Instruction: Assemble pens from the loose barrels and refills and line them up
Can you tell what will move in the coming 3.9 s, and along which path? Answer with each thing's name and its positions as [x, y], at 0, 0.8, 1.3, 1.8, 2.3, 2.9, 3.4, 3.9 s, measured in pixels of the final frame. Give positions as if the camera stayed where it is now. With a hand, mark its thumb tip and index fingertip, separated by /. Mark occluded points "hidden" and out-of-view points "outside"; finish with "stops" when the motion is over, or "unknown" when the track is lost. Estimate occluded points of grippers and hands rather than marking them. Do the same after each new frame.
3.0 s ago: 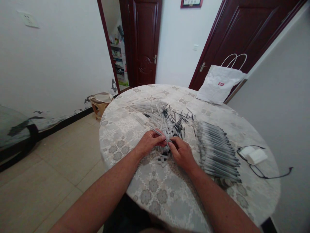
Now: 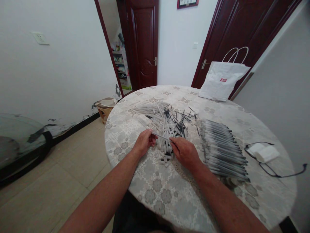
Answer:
translucent grey pen: [162, 137] [161, 136] [167, 138] [219, 129] hidden hidden hidden hidden
left hand: [153, 130]/[154, 135] [152, 129]/[156, 135] [158, 133]/[159, 141] [158, 132]/[158, 139] [159, 134]/[159, 137] [160, 136]/[160, 137] [168, 144]/[167, 139] [165, 143]/[165, 141]
right hand: [172, 144]/[168, 140] [171, 140]/[168, 144] [177, 144]/[177, 144] [227, 134]/[225, 133] [198, 134]/[196, 132] [187, 138]/[187, 138] [188, 141]/[187, 139] [190, 142]/[188, 140]

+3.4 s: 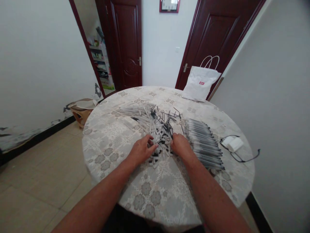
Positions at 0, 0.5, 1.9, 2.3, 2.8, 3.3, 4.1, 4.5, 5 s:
translucent pen barrel: hidden [151, 134] [140, 125] [142, 125] [150, 130] [152, 131] [144, 126] stops
black ink refill: [172, 131] [174, 131] [156, 135] [157, 135] [157, 133] hidden hidden hidden hidden
left hand: [156, 146]/[154, 141] [153, 144]/[153, 143] [140, 121]/[140, 124] [143, 122]/[143, 124] [152, 127]/[151, 129] [154, 131]/[155, 133] [144, 123]/[144, 126] stops
right hand: [175, 141]/[174, 139] [176, 141]/[174, 140] [162, 141]/[164, 141] [163, 141]/[164, 140] [163, 137]/[160, 134] [159, 138]/[160, 137] [167, 143]/[165, 142] [164, 147]/[161, 142] [167, 145]/[166, 144]

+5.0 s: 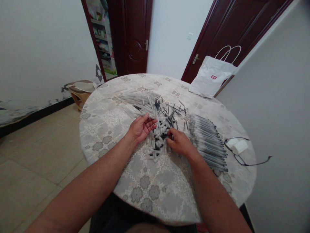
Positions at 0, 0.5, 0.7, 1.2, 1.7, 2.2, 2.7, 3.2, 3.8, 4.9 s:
translucent pen barrel: [147, 118] [148, 119] [148, 119] [151, 120] [154, 122] [154, 121] [155, 122] stops
left hand: [149, 114]/[149, 118] [150, 115]/[149, 118] [150, 115]/[149, 118] [153, 117]/[151, 119] [157, 120]/[155, 121] [159, 122]/[156, 122] [161, 123]/[157, 122] [161, 124]/[158, 124] stops
right hand: [170, 139]/[168, 138] [168, 136]/[166, 135] [167, 138]/[166, 137] [168, 137]/[167, 136] [168, 130]/[167, 129] [167, 129]/[167, 127] [167, 129]/[166, 127] [167, 129]/[166, 127] [168, 130]/[168, 127] [169, 129]/[168, 136]

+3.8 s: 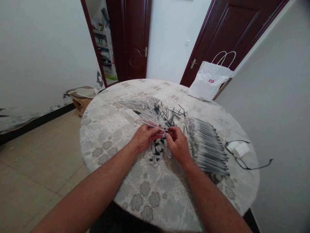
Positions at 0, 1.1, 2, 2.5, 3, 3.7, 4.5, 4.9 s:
right hand: [167, 134]/[168, 131] [169, 133]/[167, 140] [168, 135]/[167, 134] [169, 133]/[168, 140] [170, 134]/[167, 139] [170, 131]/[168, 139] [169, 131]/[167, 140] [168, 133]/[167, 142]

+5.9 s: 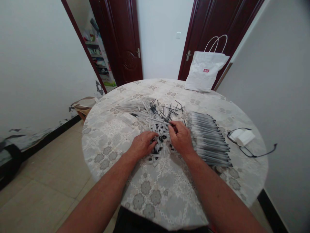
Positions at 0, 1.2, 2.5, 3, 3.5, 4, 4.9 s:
translucent pen barrel: [159, 121] [160, 125] [149, 128] [148, 129] [150, 130] [153, 128] [201, 123]
left hand: [156, 143]/[159, 137] [150, 128]/[150, 129] [139, 121]/[141, 121] [140, 122]/[141, 125] [141, 122]/[143, 125] [147, 123]/[149, 123] [154, 137]/[156, 134]

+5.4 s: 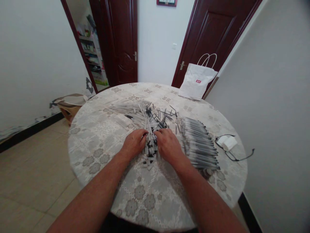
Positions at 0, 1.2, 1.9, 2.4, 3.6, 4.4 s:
translucent pen barrel: hidden [137, 125] [129, 122] [130, 121] [133, 125] [136, 125]
left hand: [146, 137]/[149, 134] [138, 125]/[139, 126] [131, 123]/[133, 129] [133, 122]/[135, 126] [138, 122]/[138, 126] [136, 123]/[138, 125]
right hand: [159, 139]/[154, 133] [170, 133]/[170, 133] [166, 139]/[167, 141] [166, 139]/[167, 141] [160, 142]/[160, 145] [155, 153]/[151, 154]

